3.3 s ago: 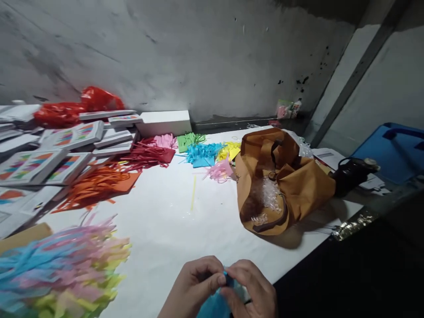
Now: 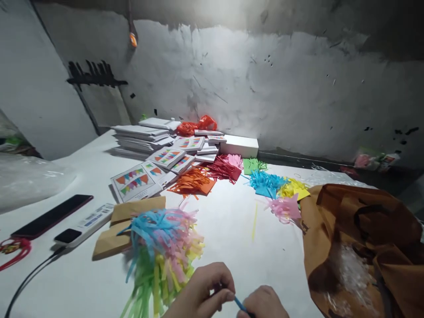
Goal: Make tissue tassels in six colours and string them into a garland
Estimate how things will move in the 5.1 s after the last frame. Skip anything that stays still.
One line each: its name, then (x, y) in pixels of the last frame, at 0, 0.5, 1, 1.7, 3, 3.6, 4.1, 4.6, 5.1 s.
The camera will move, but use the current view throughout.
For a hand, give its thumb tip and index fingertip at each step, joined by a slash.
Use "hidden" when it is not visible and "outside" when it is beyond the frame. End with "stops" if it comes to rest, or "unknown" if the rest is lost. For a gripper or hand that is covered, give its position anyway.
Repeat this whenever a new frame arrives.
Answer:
blue tissue tassel: (241, 307) (141, 213) stops
stack of folded red fringed tissue: (222, 170) (222, 170) (222, 170) (231, 187) (232, 193) stops
left hand: (233, 289)/(229, 296) (206, 182)/(208, 179) (237, 175)/(237, 172) (239, 183)/(238, 183) (239, 183)/(239, 187) (236, 183)/(239, 181) (237, 187)/(240, 189) (239, 185)/(239, 190) (240, 184)/(238, 187)

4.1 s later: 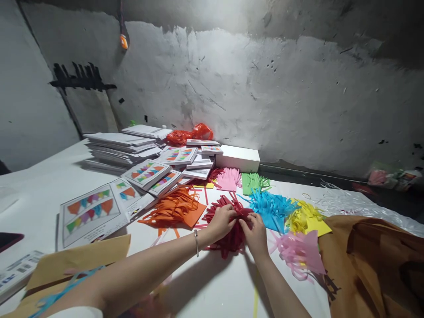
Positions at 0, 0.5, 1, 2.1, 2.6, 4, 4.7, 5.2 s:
left hand: (236, 218)/(239, 220) (238, 217)/(238, 223) (239, 213)/(237, 218) (242, 225)/(238, 227) (241, 226)/(236, 229) (241, 223)/(238, 229) (238, 225)/(241, 223) (236, 216)/(240, 216)
right hand: (243, 219)/(241, 220) (245, 220)/(244, 227) (245, 222)/(240, 220) (238, 224)/(240, 229) (238, 224)/(240, 230) (244, 224)/(246, 230) (249, 225)/(242, 221) unknown

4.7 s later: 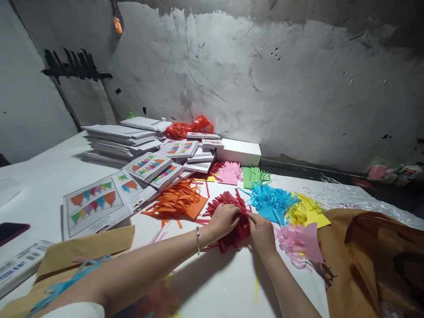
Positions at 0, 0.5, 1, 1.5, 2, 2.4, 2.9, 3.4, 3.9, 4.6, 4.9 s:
stack of folded red fringed tissue: (230, 218) (226, 219) (222, 168) (229, 193) stops
red fringed tissue sheet: hidden hidden (281, 226) (275, 246) (275, 275) outside outside outside outside outside outside
left hand: (239, 217)/(242, 215) (238, 208)/(241, 209) (215, 150)/(214, 149) (267, 249)/(278, 220) (250, 255)/(258, 253) outside outside outside outside outside outside

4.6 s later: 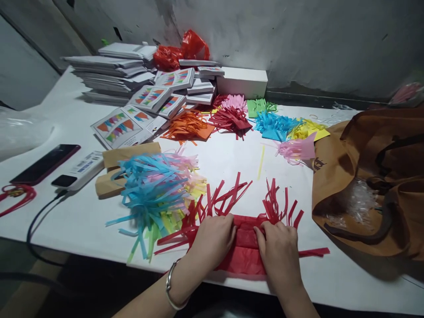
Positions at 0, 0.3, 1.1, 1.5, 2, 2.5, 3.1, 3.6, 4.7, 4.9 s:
left hand: (232, 225)/(230, 230) (232, 223)/(229, 228) (235, 245)/(240, 244) (226, 235)/(227, 241) (225, 228)/(224, 232) (233, 240)/(232, 249) (225, 233)/(226, 237) (233, 241)/(236, 243) (238, 243)/(237, 247) (241, 235)/(238, 241)
right hand: (261, 224)/(260, 231) (258, 249)/(245, 242) (258, 251)/(244, 242) (258, 238)/(254, 243) (255, 241)/(243, 238) (250, 247)/(238, 245) (262, 238)/(260, 242) (244, 244)/(239, 244) (259, 245)/(249, 244) (252, 243)/(243, 241)

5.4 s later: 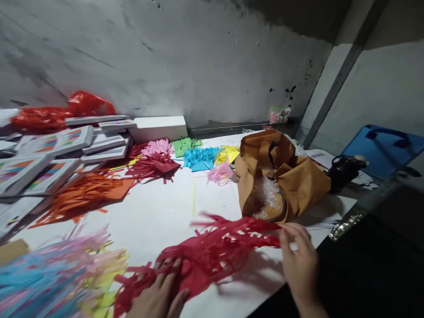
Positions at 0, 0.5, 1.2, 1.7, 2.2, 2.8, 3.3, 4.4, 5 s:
red fringed tissue sheet: (248, 235) (284, 270) (270, 283) (261, 267) (263, 271) (266, 276) (243, 302) outside outside
red fringed tissue sheet: (179, 269) (196, 273) stops
left hand: (178, 289)/(181, 269) (293, 290)/(292, 291) (279, 268)/(278, 273) (257, 217)/(259, 224) (252, 209)/(252, 211) (268, 205)/(264, 215) (235, 259)/(234, 273) (206, 289)/(210, 308) (173, 315)/outside
right hand: (284, 232)/(280, 231) (313, 288)/(292, 286) (283, 272)/(276, 262) (277, 258)/(265, 261) unknown

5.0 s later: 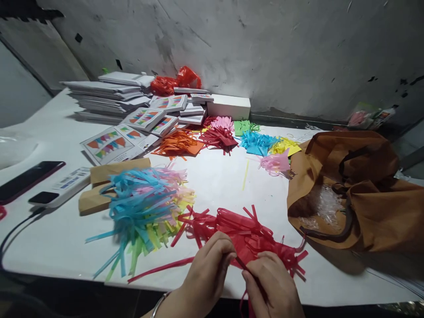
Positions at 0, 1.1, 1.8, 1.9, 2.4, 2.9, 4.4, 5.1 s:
red fringed tissue sheet: (246, 276) (127, 179) stops
red fringed tissue sheet: (238, 233) (249, 242) (238, 236) (237, 237) (237, 236) (240, 235) (241, 244) (239, 246)
left hand: (230, 253)/(236, 263) (231, 250)/(236, 239) (203, 213)/(203, 209) (197, 206)/(199, 201) (210, 219)/(211, 214) (233, 266)/(240, 245) (224, 231)/(219, 241) (213, 245)/(221, 237)
right hand: (249, 273)/(243, 276) (275, 248)/(280, 236) (229, 260)/(230, 242) (229, 262)/(231, 241) (232, 263)/(231, 248) (250, 254)/(256, 237) (257, 233)/(256, 232) (242, 258)/(236, 256)

